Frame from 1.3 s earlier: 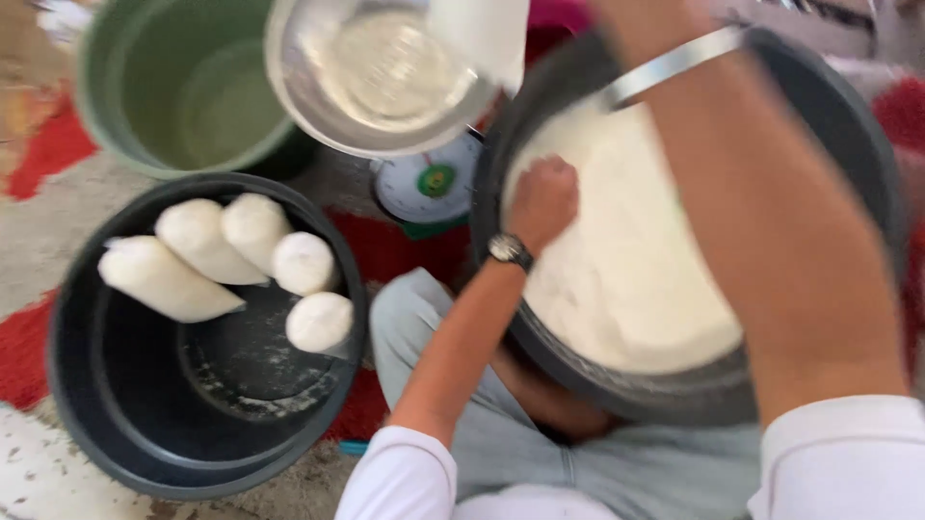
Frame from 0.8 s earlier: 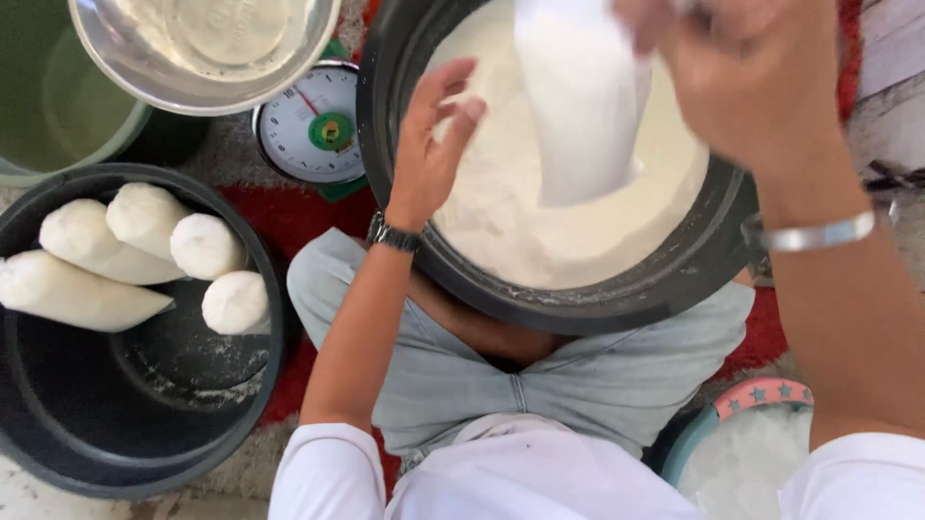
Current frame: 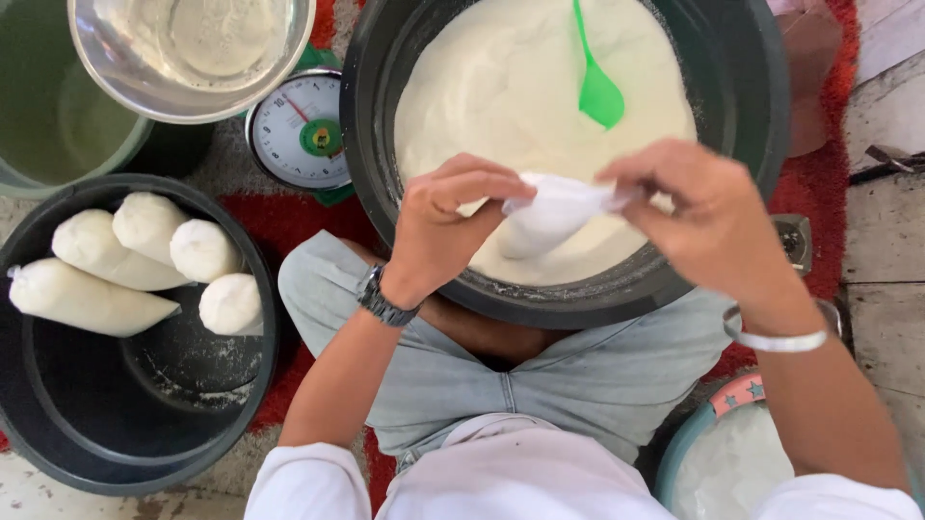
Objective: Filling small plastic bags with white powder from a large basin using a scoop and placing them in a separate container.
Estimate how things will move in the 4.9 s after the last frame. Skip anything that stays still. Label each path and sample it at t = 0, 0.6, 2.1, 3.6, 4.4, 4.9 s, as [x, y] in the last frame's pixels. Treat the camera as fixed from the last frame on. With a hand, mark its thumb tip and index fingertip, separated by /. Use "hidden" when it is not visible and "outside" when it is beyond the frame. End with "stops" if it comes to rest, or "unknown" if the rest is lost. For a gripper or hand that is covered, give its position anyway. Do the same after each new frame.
small plastic bag of white powder: [549, 217] [565, 219] [577, 232] [557, 240] [562, 243] [565, 247]
left hand: [510, 207]/[528, 190] [504, 240]/[519, 239] [542, 210]/[545, 195] [539, 194]/[536, 218] [552, 211]/[556, 201] [551, 213]/[554, 225]
right hand: [616, 207]/[604, 181] [628, 200]/[621, 188] [607, 191]/[599, 212] [580, 211]/[571, 222] [583, 212]/[574, 226] [578, 224]/[572, 215]

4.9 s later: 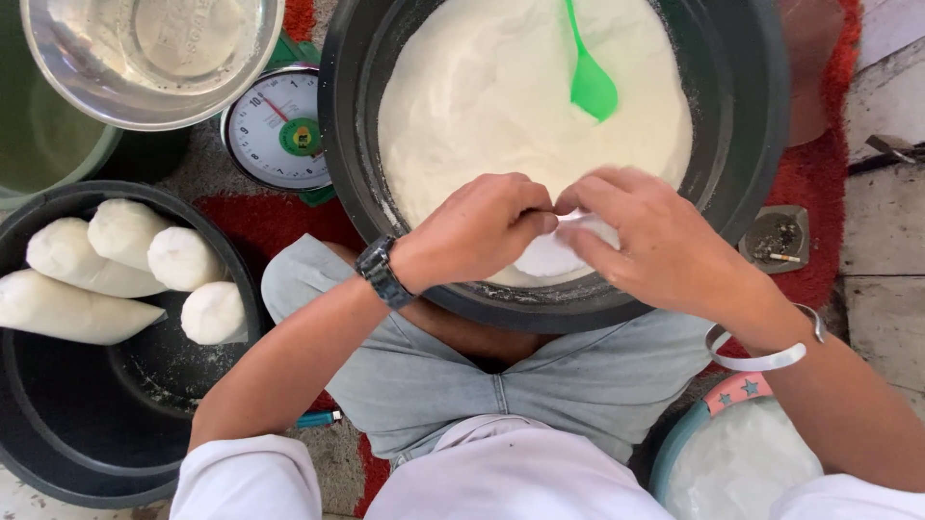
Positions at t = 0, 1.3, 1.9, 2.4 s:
small plastic bag of white powder: [556, 250] [567, 269] [506, 234] [511, 219]
left hand: [541, 214]/[545, 227] [562, 258]/[561, 235] [503, 228]/[486, 221] [507, 263]/[499, 243]
right hand: [569, 227]/[563, 216] [614, 271]/[616, 266] [516, 201]/[516, 216] [531, 203]/[517, 213]

